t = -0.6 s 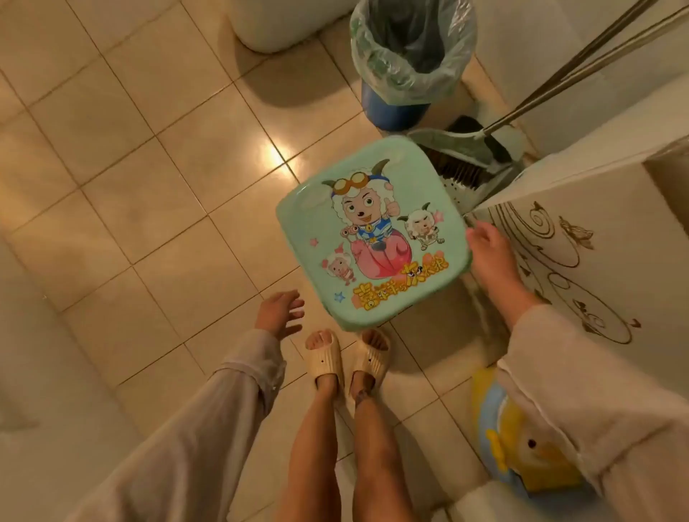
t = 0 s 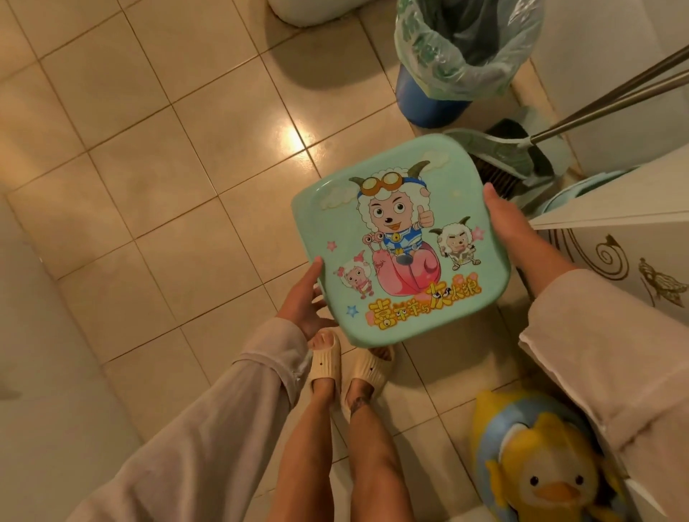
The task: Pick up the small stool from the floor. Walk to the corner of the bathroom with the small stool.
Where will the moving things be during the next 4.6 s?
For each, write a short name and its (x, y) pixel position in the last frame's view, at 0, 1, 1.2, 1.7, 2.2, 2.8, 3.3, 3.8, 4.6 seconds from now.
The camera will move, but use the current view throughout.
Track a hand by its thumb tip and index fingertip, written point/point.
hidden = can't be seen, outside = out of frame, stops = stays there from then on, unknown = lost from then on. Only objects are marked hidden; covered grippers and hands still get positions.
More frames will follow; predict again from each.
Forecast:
mint green cartoon stool: (401, 239) (169, 353) outside outside outside hidden hidden hidden hidden
left hand: (326, 260)/(338, 273) outside/(34, 383) outside outside outside unknown
right hand: (483, 183)/(463, 213) (366, 242)/(365, 241) (60, 89)/(203, 132) outside unknown

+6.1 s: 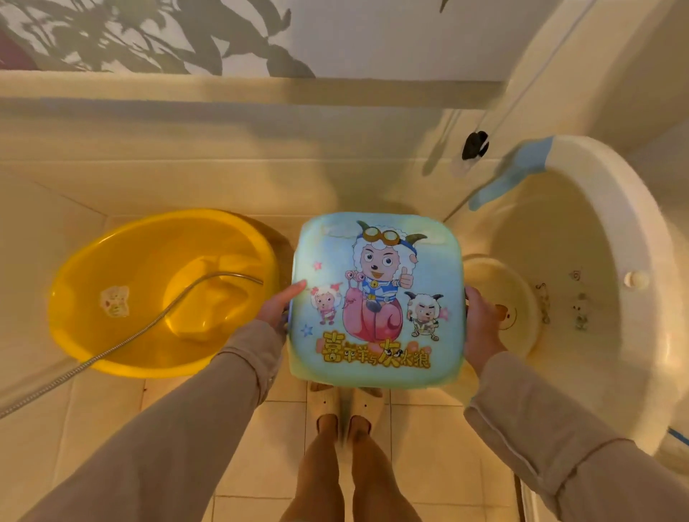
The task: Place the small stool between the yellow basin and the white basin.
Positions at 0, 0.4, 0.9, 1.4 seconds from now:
mint green cartoon stool: (377, 299) (371, 277) (379, 264) (385, 270)
left hand: (308, 284)/(314, 290) (321, 269)/(319, 277) (337, 262)/(333, 266) (345, 271)/(338, 271)
right hand: (460, 289)/(464, 304) (433, 269)/(432, 279) (420, 251)/(431, 256) (429, 259)/(438, 263)

